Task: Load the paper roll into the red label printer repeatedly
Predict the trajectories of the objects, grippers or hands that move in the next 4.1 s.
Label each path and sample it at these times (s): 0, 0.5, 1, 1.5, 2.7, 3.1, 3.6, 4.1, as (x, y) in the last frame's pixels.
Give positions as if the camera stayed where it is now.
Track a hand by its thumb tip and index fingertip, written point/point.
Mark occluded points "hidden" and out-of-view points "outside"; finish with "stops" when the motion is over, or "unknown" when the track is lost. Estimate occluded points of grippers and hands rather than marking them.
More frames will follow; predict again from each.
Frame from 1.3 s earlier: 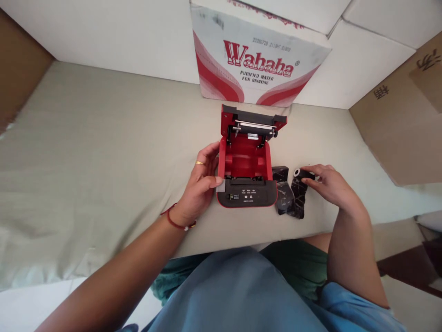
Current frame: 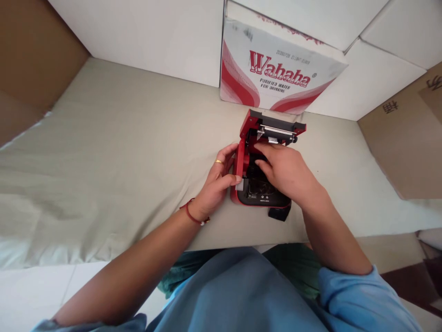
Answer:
left hand: (242, 179)/(239, 147) (246, 194)/(241, 165) (252, 209)/(270, 210) (252, 209)/(271, 211) (243, 186)/(236, 130) (244, 185)/(231, 132) (243, 183)/(244, 137) (243, 183)/(244, 139)
right hand: (259, 160)/(248, 153) (274, 212)/(257, 203) (326, 141)/(317, 115) (298, 171)/(279, 161) (280, 209)/(268, 203) (278, 212)/(267, 203) (278, 169)/(267, 168) (264, 167)/(257, 164)

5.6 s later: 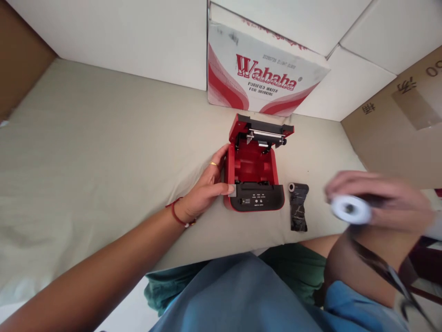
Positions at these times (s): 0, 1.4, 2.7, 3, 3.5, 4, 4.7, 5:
red and black label printer with hinged lid: (255, 164) (255, 164) (257, 168) (254, 171) (255, 173) (256, 172) (253, 165) (254, 165)
black paper roll with white core: (356, 208) (251, 169) (255, 176) (255, 176) (255, 176) (255, 176) (250, 164) (251, 163)
left hand: (235, 190)/(236, 145) (233, 186)/(225, 145) (244, 212)/(268, 215) (244, 211)/(264, 215) (229, 185)/(221, 142) (236, 193)/(227, 140) stops
right hand: (286, 193)/(283, 179) (265, 218)/(256, 196) (293, 151)/(266, 149) (275, 187)/(258, 176) (275, 195)/(257, 185) (271, 221)/(259, 205) (254, 167)/(246, 161) (253, 169)/(250, 165)

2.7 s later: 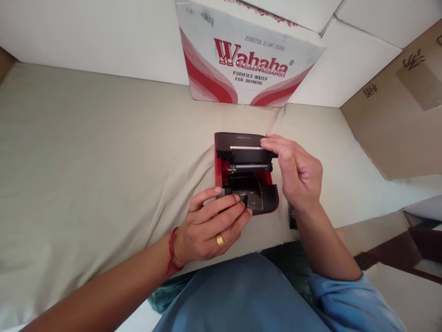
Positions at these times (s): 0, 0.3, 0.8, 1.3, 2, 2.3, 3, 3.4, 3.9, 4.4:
black paper roll with white core: (243, 180) (243, 180) (243, 180) (243, 180) (240, 164) (239, 164) (279, 176) (276, 179) stops
black paper roll with crinkled tail: (293, 218) (293, 218) (293, 218) (293, 218) (293, 218) (293, 218) (293, 218) (294, 188) (307, 222) (240, 164)
left hand: (236, 217)/(260, 221) (235, 216)/(256, 220) (216, 190)/(204, 143) (224, 199)/(211, 140) (224, 200)/(214, 139) (224, 199)/(216, 140) (221, 196)/(218, 142) stops
right hand: (282, 149)/(254, 148) (267, 188)/(249, 178) (267, 199)/(246, 189) (265, 225)/(251, 210) (245, 167)/(238, 160) (245, 169)/(242, 164) (282, 174)/(280, 166) (296, 186)/(291, 182) (314, 225)/(290, 213) (250, 169)/(240, 161)

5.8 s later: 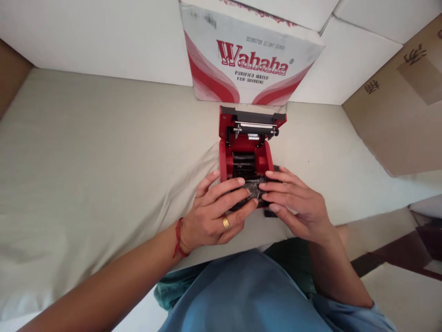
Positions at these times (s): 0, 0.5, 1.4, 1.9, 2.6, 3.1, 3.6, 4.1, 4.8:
red and black label printer with hinged lid: (248, 160) (248, 158) (248, 169) (248, 170) (249, 160) stops
black paper roll with white core: (277, 172) (277, 172) (277, 172) (277, 172) (277, 172) (277, 172) (277, 172) (277, 172) (371, 195)
black paper roll with crinkled tail: (244, 160) (244, 160) (244, 160) (244, 160) (244, 160) (247, 161) (278, 169) (300, 175) (294, 178)
left hand: (240, 211)/(256, 206) (242, 211)/(264, 205) (232, 207)/(244, 186) (226, 188)/(209, 132) (227, 190)/(213, 137) (227, 190)/(221, 139) stops
right hand: (271, 204)/(258, 199) (295, 106)/(269, 103) (268, 178)/(250, 174) (260, 172)/(253, 155) (275, 133)/(274, 109) (254, 163)/(247, 161) (278, 176)/(272, 167) (295, 169)/(291, 164) (356, 199)/(330, 189)

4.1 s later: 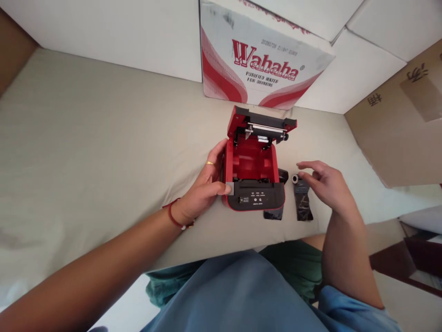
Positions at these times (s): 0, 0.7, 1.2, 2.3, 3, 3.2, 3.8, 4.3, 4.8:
red and black label printer with hinged lid: (256, 160) (253, 161) (253, 162) (258, 160) (254, 161) (255, 165) (252, 171) stops
black paper roll with white core: (282, 176) (374, 203) (250, 164) stops
left hand: (230, 192)/(229, 140) (230, 190)/(231, 140) (232, 191)/(231, 140) (233, 206)/(238, 179) (240, 215)/(267, 213) (240, 214)/(267, 216) unknown
right hand: (297, 173)/(293, 168) (360, 206)/(333, 195) (258, 165)/(251, 159) (249, 225)/(255, 189) (286, 128)/(262, 119) (279, 168)/(259, 154) (269, 187)/(255, 177) (291, 184)/(284, 187) (273, 210)/(256, 198)

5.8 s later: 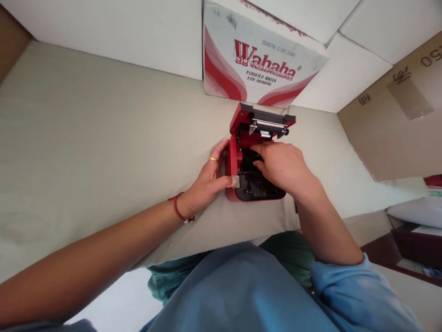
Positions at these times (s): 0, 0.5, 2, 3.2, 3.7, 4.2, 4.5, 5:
black paper roll with white core: (254, 160) (264, 162) (282, 181) stops
black paper roll with crinkled tail: (296, 207) (296, 207) (294, 202) (251, 155) (251, 155) (251, 155) (251, 155) hidden
right hand: (259, 160)/(252, 155) (270, 170)/(264, 161) (303, 209)/(281, 199) (266, 210)/(258, 188) (286, 202)/(270, 182) (301, 118)/(273, 119) (292, 160)/(271, 154) (283, 173)/(266, 171)

